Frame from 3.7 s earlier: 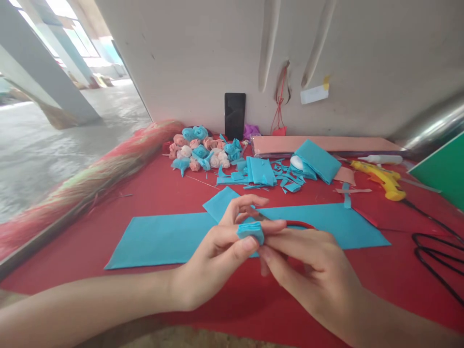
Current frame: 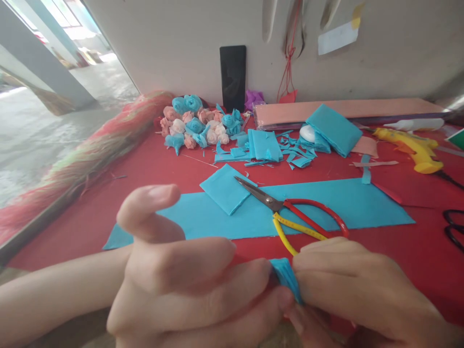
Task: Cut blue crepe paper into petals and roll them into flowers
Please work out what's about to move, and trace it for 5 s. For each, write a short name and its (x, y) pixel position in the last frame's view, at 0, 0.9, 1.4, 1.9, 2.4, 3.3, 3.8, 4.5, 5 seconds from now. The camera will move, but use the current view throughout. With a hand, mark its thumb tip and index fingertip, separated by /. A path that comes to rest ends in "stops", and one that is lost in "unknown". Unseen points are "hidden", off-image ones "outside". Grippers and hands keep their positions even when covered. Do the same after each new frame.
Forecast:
small folded blue crepe paper piece: (286, 277) (285, 278) (282, 268) (283, 270) (280, 275) (272, 242) (268, 243) (272, 242) (263, 246)
right hand: (301, 279)/(307, 323) (299, 277)/(312, 312) (302, 277)/(315, 309) (306, 275)/(325, 316) (290, 276)/(308, 304) (281, 258)/(299, 288) (274, 264)/(287, 289) (275, 260)/(278, 284) (274, 261)/(264, 275)

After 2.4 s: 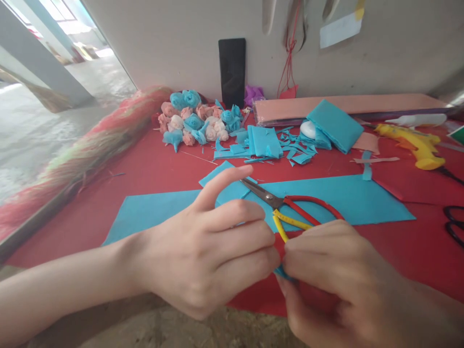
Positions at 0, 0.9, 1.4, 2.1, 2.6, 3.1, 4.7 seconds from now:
scissors with red and yellow handles: (276, 202) (276, 202) (276, 202) (276, 202) (276, 202) (277, 202) (307, 198)
small folded blue crepe paper piece: (281, 272) (272, 238) (268, 239) (273, 239) (263, 243) (234, 167) (204, 144)
left hand: (254, 257)/(265, 259) (273, 267)/(267, 252) (268, 255)/(272, 247) (287, 282)/(318, 234) (280, 268)/(330, 245) (240, 178)/(270, 196) (213, 153)/(212, 173)
right hand: (291, 272)/(309, 300) (282, 254)/(300, 285) (275, 261)/(288, 286) (276, 257)/(279, 280) (275, 258)/(264, 272) (312, 228)/(289, 203) (343, 231)/(279, 231)

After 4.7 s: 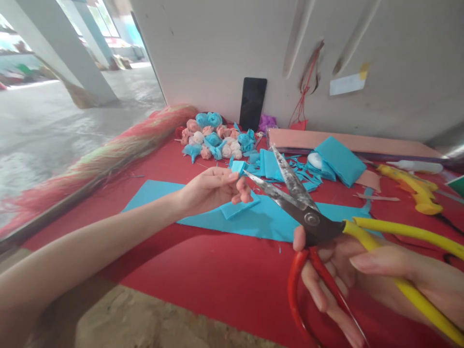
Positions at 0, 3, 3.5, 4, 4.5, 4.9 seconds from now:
scissors with red and yellow handles: (320, 225) (292, 218) (284, 222) stops
small folded blue crepe paper piece: (239, 169) (258, 202) (280, 236) (290, 258) (285, 266) (283, 261)
left hand: (245, 177)/(241, 193) (261, 212)/(260, 237) (290, 246)/(285, 285) (293, 266)/(293, 305) (284, 268)/(288, 302) (286, 270)/(285, 300)
right hand: (349, 257)/(295, 249) (300, 233)/(293, 223) (316, 260)/(307, 263) (316, 263)/(309, 271) (307, 288)/(297, 276) (300, 262)/(303, 264)

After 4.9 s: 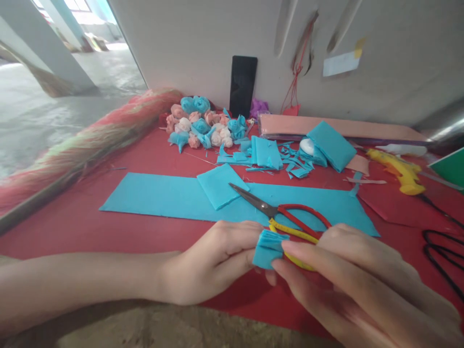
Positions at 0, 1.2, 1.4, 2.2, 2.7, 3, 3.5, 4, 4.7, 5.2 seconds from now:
small folded blue crepe paper piece: (270, 249) (270, 247) (272, 254) (269, 247) (268, 242) (269, 244) (267, 240) (265, 241) (259, 226) (251, 198)
left hand: (273, 258)/(273, 288) (270, 252)/(264, 286) (272, 257)/(265, 287) (276, 254)/(267, 287) (271, 246)/(265, 272) (273, 252)/(273, 284) (269, 241)/(272, 267) (258, 243)/(262, 233) (258, 230)/(261, 241) (248, 207)/(235, 208)
right hand: (287, 249)/(290, 252) (286, 262)/(284, 259) unknown

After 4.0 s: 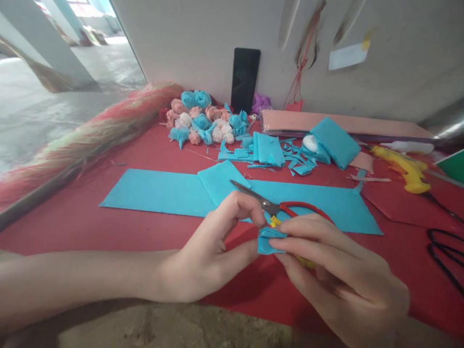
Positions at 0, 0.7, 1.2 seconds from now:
small folded blue crepe paper piece: (270, 240) (263, 223) (256, 194)
left hand: (261, 241)/(267, 231) (262, 228)/(266, 239) (252, 204)/(239, 205)
right hand: (286, 246)/(277, 248) (291, 235)/(275, 234) (306, 228)/(282, 198)

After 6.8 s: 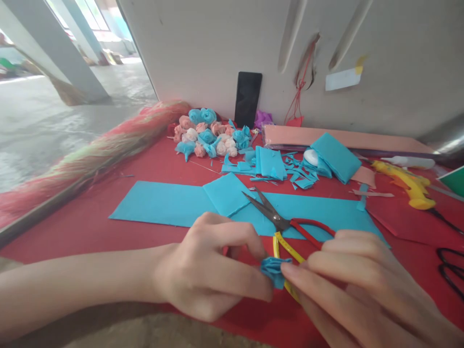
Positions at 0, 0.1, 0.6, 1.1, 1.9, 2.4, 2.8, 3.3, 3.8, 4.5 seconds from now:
small folded blue crepe paper piece: (275, 270) (275, 267) (275, 263) (276, 263) (277, 263) (278, 261) (274, 254) stops
left hand: (254, 270)/(269, 302) (251, 266)/(270, 300) (252, 260)/(270, 297) (256, 260)/(273, 298) (263, 264)/(273, 300) (263, 260)/(274, 297) (272, 257)/(264, 278) (275, 261)/(255, 272) (275, 263)/(251, 275) (270, 262)/(268, 283)
right hand: (298, 285)/(279, 275) (296, 281)/(278, 268) (288, 268)/(292, 275) (288, 268)/(285, 276) (286, 268)/(291, 273) (288, 265)/(277, 262) (289, 258)/(283, 265) (281, 260)/(280, 265) (282, 260)/(282, 268) (280, 254)/(280, 260)

